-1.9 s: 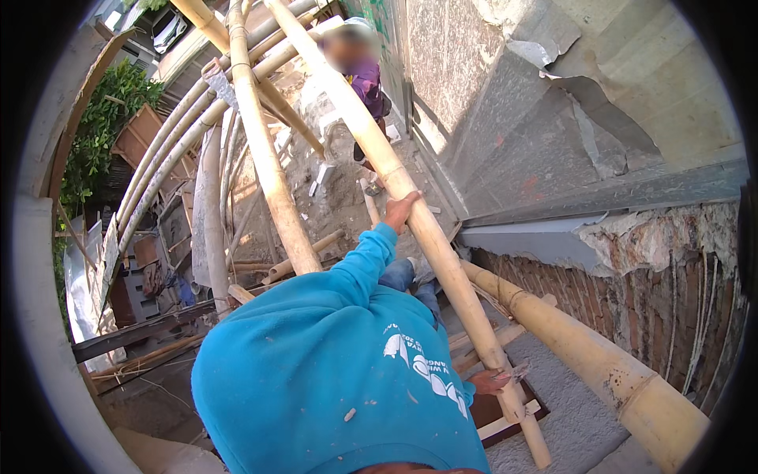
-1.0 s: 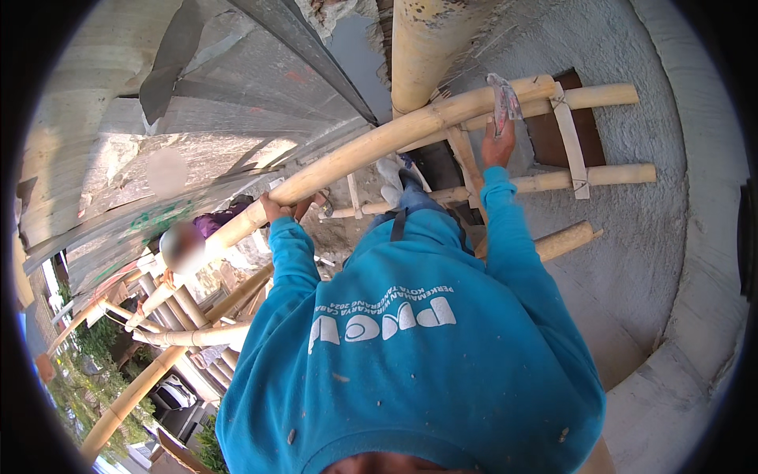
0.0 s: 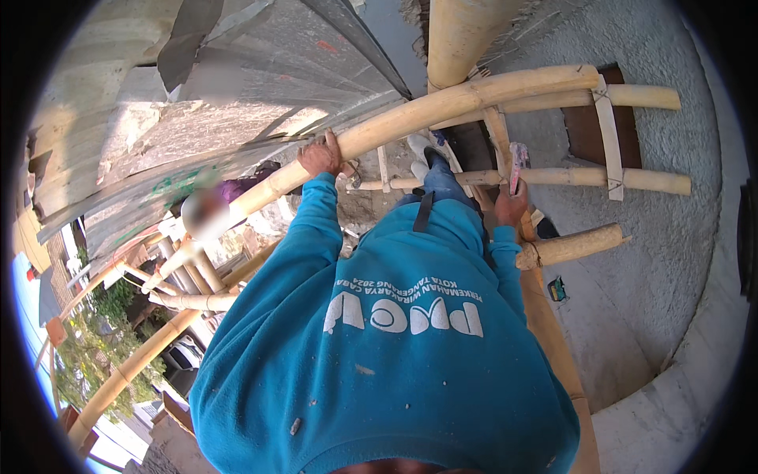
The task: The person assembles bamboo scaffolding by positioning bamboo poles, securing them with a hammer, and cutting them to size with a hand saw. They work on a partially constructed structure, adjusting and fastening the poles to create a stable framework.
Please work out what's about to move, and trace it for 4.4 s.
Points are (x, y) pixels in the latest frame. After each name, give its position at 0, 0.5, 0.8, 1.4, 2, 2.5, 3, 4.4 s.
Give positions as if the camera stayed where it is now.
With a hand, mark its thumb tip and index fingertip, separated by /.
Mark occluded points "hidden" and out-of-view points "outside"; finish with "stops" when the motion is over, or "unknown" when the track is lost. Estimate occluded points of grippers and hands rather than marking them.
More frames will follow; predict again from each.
claw hammer: (516, 169) (530, 142) (531, 123) (516, 119) (500, 141) (526, 155) (537, 157) (543, 191)
left hand: (332, 133)/(325, 141) (339, 134)/(334, 146) (346, 129)/(344, 142) (338, 133)/(334, 141) (340, 130)/(330, 137) (351, 163)/(331, 134) (353, 161)/(335, 138) (357, 160)/(337, 138)
right hand: (504, 181)/(513, 176) (518, 155)/(523, 153) (512, 126)/(520, 129) (503, 126)/(516, 119) (490, 152)/(498, 152) (513, 161)/(518, 162) (521, 162)/(523, 164) (529, 197)/(533, 197)

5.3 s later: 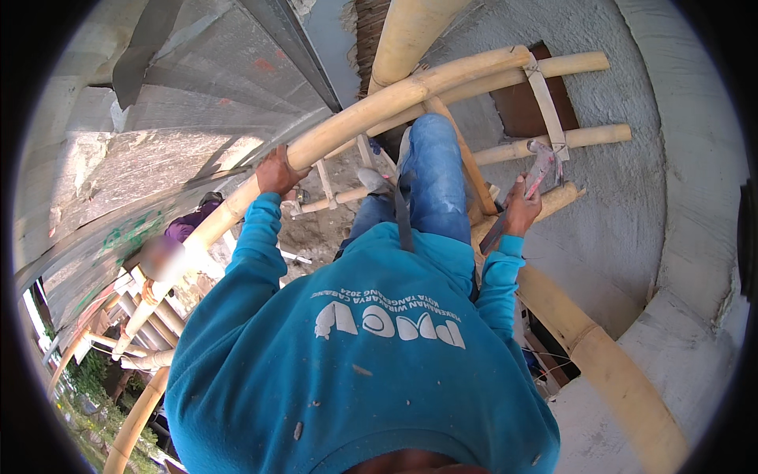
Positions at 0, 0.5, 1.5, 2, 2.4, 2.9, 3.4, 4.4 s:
long bamboo pole: (240, 201) (240, 205) (246, 202) (244, 194) (241, 203) (244, 201) (239, 204) (248, 180)
claw hammer: (533, 178) (546, 167) (539, 178) (568, 123) (617, 40) (575, 11) (556, 31) (535, 130)
left hand: (309, 169)/(286, 149) (314, 168)/(291, 150) (309, 171)/(285, 151) (305, 168)/(281, 147) (305, 173)/(282, 154) (305, 176)/(283, 157) (304, 176)/(282, 157) (290, 177)/(279, 157)
right hand: (520, 177)/(521, 174) (532, 159)/(530, 164) (523, 177)/(523, 173) (550, 124)/(558, 115) (592, 40)/(603, 39) (562, 29)/(572, 31) (551, 45)/(559, 45) (526, 124)/(526, 126)

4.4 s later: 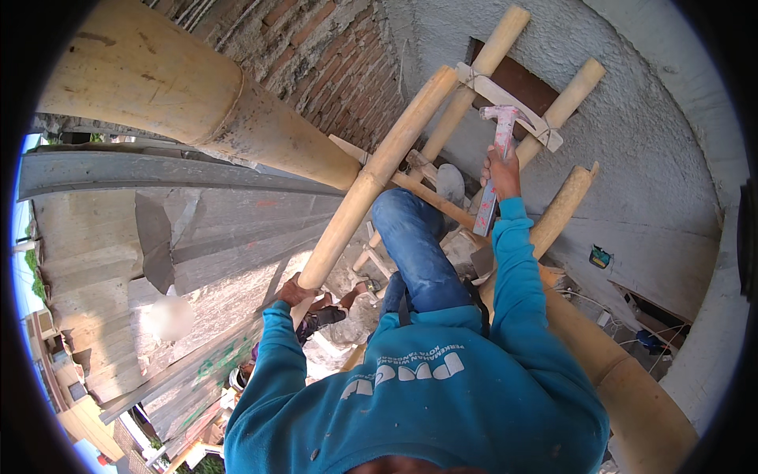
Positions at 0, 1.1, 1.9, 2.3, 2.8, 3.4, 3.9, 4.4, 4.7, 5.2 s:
long bamboo pole: (290, 306) (297, 317) (302, 317) (303, 318) (302, 315) (302, 318) (299, 320) (297, 300) stops
claw hammer: (501, 145) (440, 122) (446, 115) (490, 68) (466, 57) (447, 69) (448, 61) (475, 78) (484, 166) (449, 113)
left hand: (322, 294)/(310, 278) (334, 283)/(314, 268) (338, 289)/(317, 273) (342, 286)/(318, 270) (346, 282)/(318, 270) (341, 287)/(318, 272) (340, 287)/(317, 272) (327, 284)/(312, 267) (310, 291)/(311, 269) (308, 289)/(311, 267)
right hand: (488, 146)/(491, 147) (457, 147)/(453, 119) (478, 130)/(477, 115) (485, 90)/(490, 91) (462, 80)/(470, 72) (451, 89)/(454, 79) (447, 82)/(453, 71) (459, 91)/(465, 89) (469, 169)/(470, 169) (438, 112)/(436, 117)

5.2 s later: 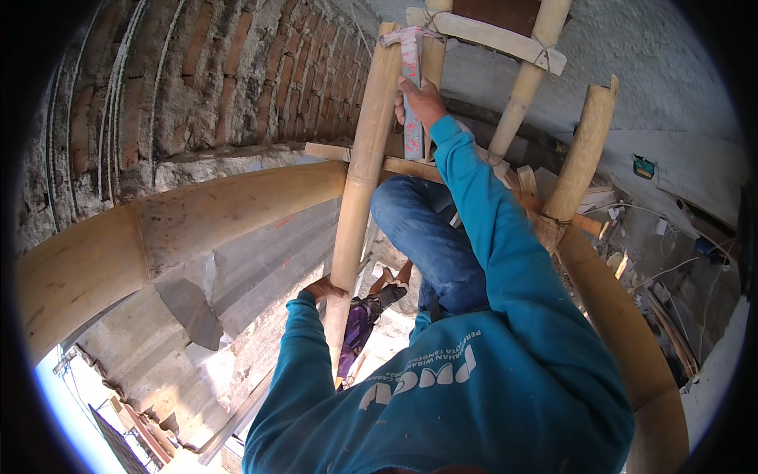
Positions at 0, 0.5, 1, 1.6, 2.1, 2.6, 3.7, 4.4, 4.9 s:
long bamboo pole: (338, 308) (343, 314) (341, 328) (335, 335) (339, 331) (341, 331) (341, 327) (352, 316) (366, 319)
claw hammer: (411, 73) (434, 89) (478, 151) (468, 151) (453, 139) (438, 123) (420, 106) (427, 119) (440, 122)
left hand: (347, 299)/(344, 274) (358, 301)/(350, 273) (372, 283)/(339, 267) (369, 278)/(350, 259) (375, 271)/(358, 250) (378, 268)/(363, 249) (340, 324)/(361, 333) (340, 321)/(348, 311) (353, 325)/(360, 315)
right hand: (397, 79)/(399, 84) (419, 95)/(422, 96) (465, 152)/(465, 152) (459, 159)/(457, 161) (440, 147)/(445, 152) (423, 137)/(432, 133) (422, 126)/(425, 120) (431, 139)/(434, 129) (444, 145)/(451, 137)

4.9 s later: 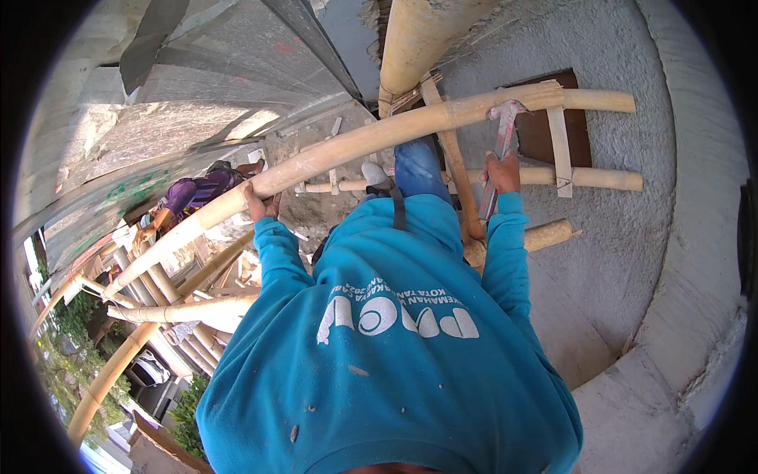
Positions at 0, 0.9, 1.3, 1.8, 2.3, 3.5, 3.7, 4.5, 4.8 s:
long bamboo pole: (261, 186) (258, 207) (255, 210) (254, 211) (268, 219) (262, 220) (267, 218) (255, 170) (246, 175)
claw hammer: (502, 142) (533, 206) (511, 152) (482, 119) (478, 124) (469, 124) (464, 125) (447, 111) (448, 140)
left hand: (247, 181)/(256, 178) (254, 200)/(263, 195) (265, 197)/(273, 192) (264, 197)/(274, 193) (268, 204)/(277, 205) (266, 202)/(274, 209) (260, 207)/(272, 209) (235, 166)/(251, 164) (233, 166)/(250, 164)
right hand: (488, 153)/(493, 154) (520, 199)/(522, 204) (495, 152)/(507, 146) (468, 132)/(488, 123) (466, 139)/(485, 128) (459, 143)/(476, 131) (458, 146)/(469, 138) (438, 133)/(451, 119) (437, 161)/(449, 150)

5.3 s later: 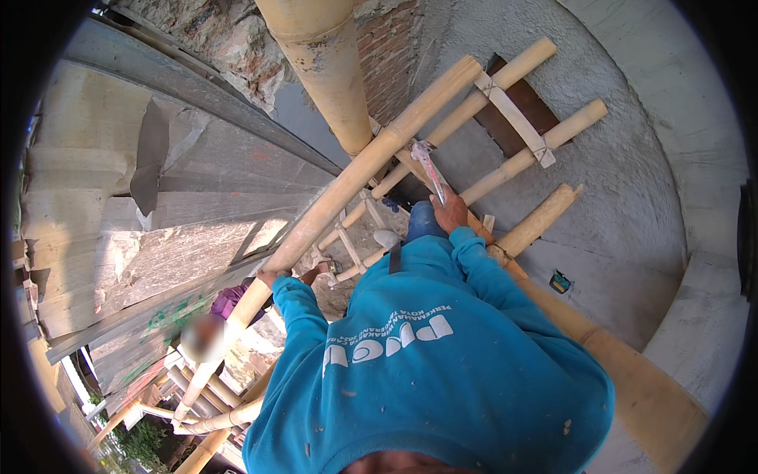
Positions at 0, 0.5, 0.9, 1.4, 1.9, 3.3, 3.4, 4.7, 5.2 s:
long bamboo pole: (270, 273) (276, 266) (265, 267) (269, 270) (275, 271) (271, 269) (235, 320) stops
claw hammer: (431, 175) (435, 189) (441, 192) (435, 155) (437, 162) (491, 108) (487, 102) (260, 307) (276, 380)
left hand: (260, 267)/(272, 261) (256, 263)/(271, 258) (250, 257)/(266, 253) (257, 261)/(272, 257) (258, 265)/(273, 261) (281, 280)/(287, 300) (282, 284)/(284, 306) (302, 364)/(322, 382) (300, 372)/(317, 382)
right hand: (432, 198)/(439, 186) (433, 211)/(441, 203) (440, 212)/(448, 204) (430, 176)/(434, 173) (427, 174)/(431, 173) (478, 108)/(483, 116) (480, 107)/(485, 117) (276, 298)/(261, 294) (284, 375)/(272, 374)

